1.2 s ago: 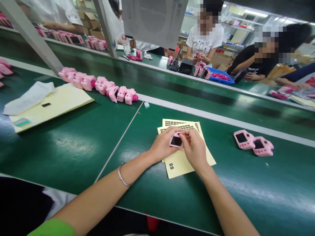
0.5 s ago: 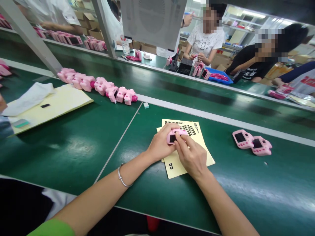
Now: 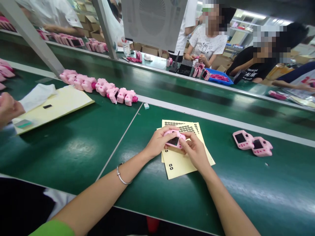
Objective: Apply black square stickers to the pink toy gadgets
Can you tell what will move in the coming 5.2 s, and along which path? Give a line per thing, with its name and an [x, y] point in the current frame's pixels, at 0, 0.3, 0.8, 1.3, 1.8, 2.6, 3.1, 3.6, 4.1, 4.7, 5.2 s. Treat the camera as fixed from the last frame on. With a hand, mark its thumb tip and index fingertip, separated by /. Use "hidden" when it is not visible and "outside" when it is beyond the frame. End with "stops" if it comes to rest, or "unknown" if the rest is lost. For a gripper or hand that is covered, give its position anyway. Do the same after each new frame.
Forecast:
pink toy camera: [175, 139] [175, 139] [178, 137] [184, 137] [230, 127] [265, 145] stops
pink toy camera: hidden hidden hidden [102, 115] [102, 115] [162, 117] [185, 135] [182, 136] stops
left hand: [177, 133]/[179, 130] [176, 132]/[179, 130] [180, 134]/[180, 131] [180, 133]/[182, 130] [167, 123]/[167, 116] [163, 125]/[157, 108] [183, 146]/[181, 125] [179, 148]/[180, 128] [183, 151]/[180, 129] stops
right hand: [180, 139]/[180, 135] [181, 139]/[181, 136] [181, 142]/[182, 137] [184, 142]/[185, 137] [227, 131]/[231, 131] [206, 128]/[208, 121] [303, 137]/[265, 132] unknown

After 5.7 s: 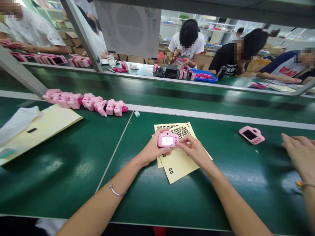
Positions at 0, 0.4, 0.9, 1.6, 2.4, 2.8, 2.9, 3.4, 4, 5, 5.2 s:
pink toy camera: [168, 140] [166, 139] [166, 139] [166, 140] [170, 146] [170, 146] [170, 146] [170, 146] [166, 143] [166, 146] [166, 145]
black square sticker: [170, 169] [170, 169] [170, 169] [166, 169] [175, 140] [175, 141] [175, 141] [174, 141] hidden [166, 138] [166, 138]
left hand: [174, 150]/[170, 132] [172, 148]/[168, 130] [172, 150]/[168, 131] [172, 151]/[169, 131] [176, 155]/[177, 137] [176, 155]/[178, 138] [176, 155]/[178, 138] [176, 155]/[178, 138] [171, 145]/[173, 134] [166, 136]/[170, 135] [166, 135]/[170, 134]
right hand: [177, 146]/[178, 148] [172, 169]/[170, 169] [171, 170]/[170, 171] [170, 169]/[170, 171] [178, 141]/[178, 142] [178, 142]/[178, 143] [178, 142]/[178, 143] [178, 143]/[177, 144] [177, 148]/[170, 140] [173, 146]/[173, 140] [173, 146]/[173, 140]

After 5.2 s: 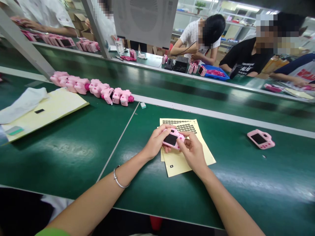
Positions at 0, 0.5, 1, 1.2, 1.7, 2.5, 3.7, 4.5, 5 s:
pink toy camera: [261, 139] [261, 139] [261, 139] [261, 139] [261, 139] [261, 139] [261, 139] [261, 139] [264, 126]
pink toy camera: [173, 139] [174, 139] [177, 136] [178, 136] [173, 137] [182, 140] [182, 142] [246, 130] [250, 129]
black square sticker: [173, 131] [175, 132] hidden hidden hidden [179, 131] [181, 135] hidden hidden
left hand: [172, 129]/[176, 129] [176, 130]/[177, 129] [176, 134]/[175, 130] [175, 134]/[176, 128] [176, 138]/[174, 131] [177, 131]/[181, 131] [181, 135]/[183, 131] [178, 127]/[174, 124] [176, 129]/[172, 125]
right hand: [178, 141]/[178, 135] [180, 142]/[180, 135] [179, 142]/[178, 134] [179, 143]/[178, 134] [175, 146]/[177, 140] [189, 135]/[183, 135] [186, 133]/[184, 139] [248, 134]/[254, 134] [244, 131]/[256, 124]

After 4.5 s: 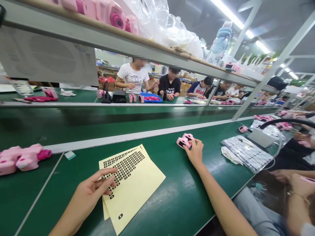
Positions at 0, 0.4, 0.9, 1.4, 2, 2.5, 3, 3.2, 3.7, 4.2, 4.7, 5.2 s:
pink toy camera: [189, 138] [190, 135] [208, 134] hidden hidden hidden hidden hidden hidden hidden hidden hidden
pink toy camera: [183, 142] [186, 139] [202, 137] hidden hidden [207, 144] stops
pink toy camera: hidden hidden outside outside [94, 197] [113, 191] [110, 197] [110, 198] [110, 198] [109, 198] [110, 197] [105, 199]
black square sticker: [121, 216] [121, 216] [121, 216] [121, 216] [121, 216] [121, 216] [121, 216] [121, 216] [121, 216] [121, 216] [121, 216] [130, 230]
left hand: [116, 176]/[116, 171] [116, 178]/[115, 172] [116, 180]/[117, 178] [47, 231]/[43, 179] [126, 192]/[115, 172] [135, 195]/[127, 172] [137, 194]/[131, 174] [137, 194]/[131, 174] [138, 195]/[131, 174] [137, 194]/[131, 174] [136, 194]/[130, 173] [133, 193]/[128, 173]
right hand: [185, 145]/[188, 143] [184, 143]/[188, 134] [201, 138]/[205, 134] [179, 146]/[181, 140] [115, 199]/[122, 176] [132, 176]/[131, 175] [135, 177]/[136, 176] [135, 177]/[136, 177] [135, 177]/[137, 177] [135, 178]/[137, 178] [136, 176]/[136, 173] [141, 224]/[139, 228]

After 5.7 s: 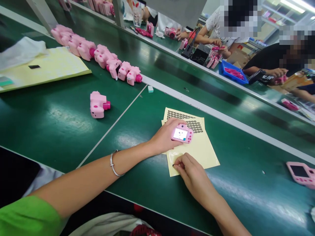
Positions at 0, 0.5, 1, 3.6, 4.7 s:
pink toy camera: [182, 133] [182, 135] [180, 136] hidden [261, 147]
pink toy camera: [98, 105] [98, 105] [98, 105] [175, 137] [180, 134]
black square sticker: [174, 165] [183, 128] hidden hidden hidden
left hand: [183, 143]/[187, 125] [184, 143]/[189, 127] [182, 142]/[189, 129] [182, 158]/[181, 123] [186, 145]/[185, 123]
right hand: [178, 166]/[177, 170] [187, 128]/[186, 129] [187, 131]/[185, 132] unknown

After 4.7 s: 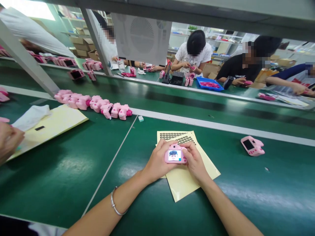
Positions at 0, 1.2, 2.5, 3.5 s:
pink toy camera: [176, 155] [176, 154] [171, 147] [177, 157]
left hand: [183, 164]/[177, 143] [184, 165]/[179, 142] [175, 155]/[173, 138] [182, 163]/[184, 147]
right hand: [183, 149]/[181, 148] [183, 149]/[182, 148] [175, 162]/[176, 164] [182, 153]/[182, 154]

